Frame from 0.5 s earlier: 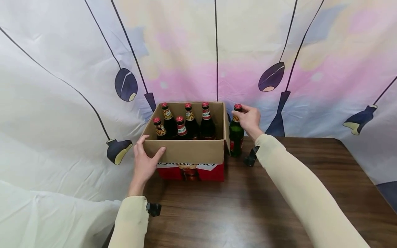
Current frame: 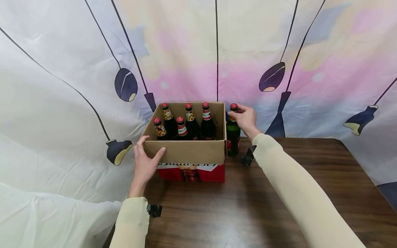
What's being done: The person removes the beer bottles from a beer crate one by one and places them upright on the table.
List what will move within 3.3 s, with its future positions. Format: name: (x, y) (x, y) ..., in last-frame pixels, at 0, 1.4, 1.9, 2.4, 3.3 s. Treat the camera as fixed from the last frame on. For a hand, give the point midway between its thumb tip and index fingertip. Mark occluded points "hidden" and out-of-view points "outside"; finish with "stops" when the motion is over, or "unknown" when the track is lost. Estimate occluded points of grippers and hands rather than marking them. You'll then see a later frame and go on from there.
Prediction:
right hand: (226, 108) (178, 116) (174, 123) (176, 122) (175, 110)

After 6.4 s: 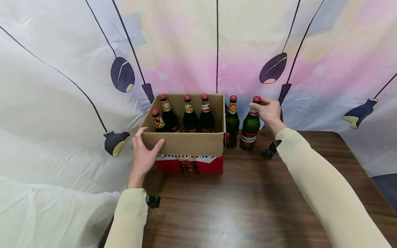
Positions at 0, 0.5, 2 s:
right hand: (249, 100) (247, 100) (218, 77)

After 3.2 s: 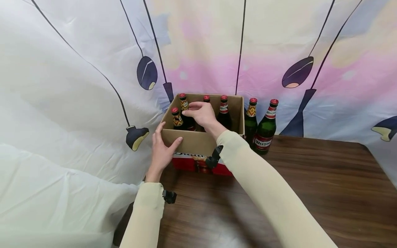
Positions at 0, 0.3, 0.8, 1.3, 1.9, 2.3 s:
green beer bottle with gold neck label: (177, 120) (177, 120) (178, 121) (179, 122) (183, 119) (190, 115)
right hand: (181, 108) (177, 108) (170, 113) (170, 117) (171, 109) (177, 98)

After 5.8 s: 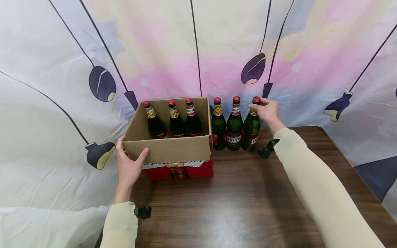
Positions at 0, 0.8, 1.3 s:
green beer bottle with gold neck label: (251, 127) (252, 127) (257, 107)
right hand: (247, 101) (248, 99) (221, 84)

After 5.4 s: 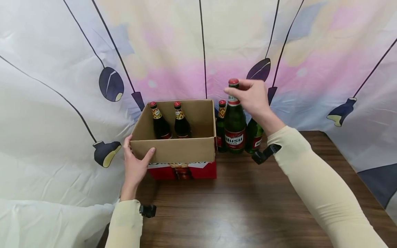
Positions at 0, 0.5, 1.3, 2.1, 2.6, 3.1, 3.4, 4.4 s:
green beer bottle with red and white neck label: (234, 120) (225, 140) (224, 143) (224, 142) (223, 123) stops
right hand: (221, 84) (217, 112) (218, 118) (216, 116) (203, 96) (178, 97) (174, 104) (168, 116)

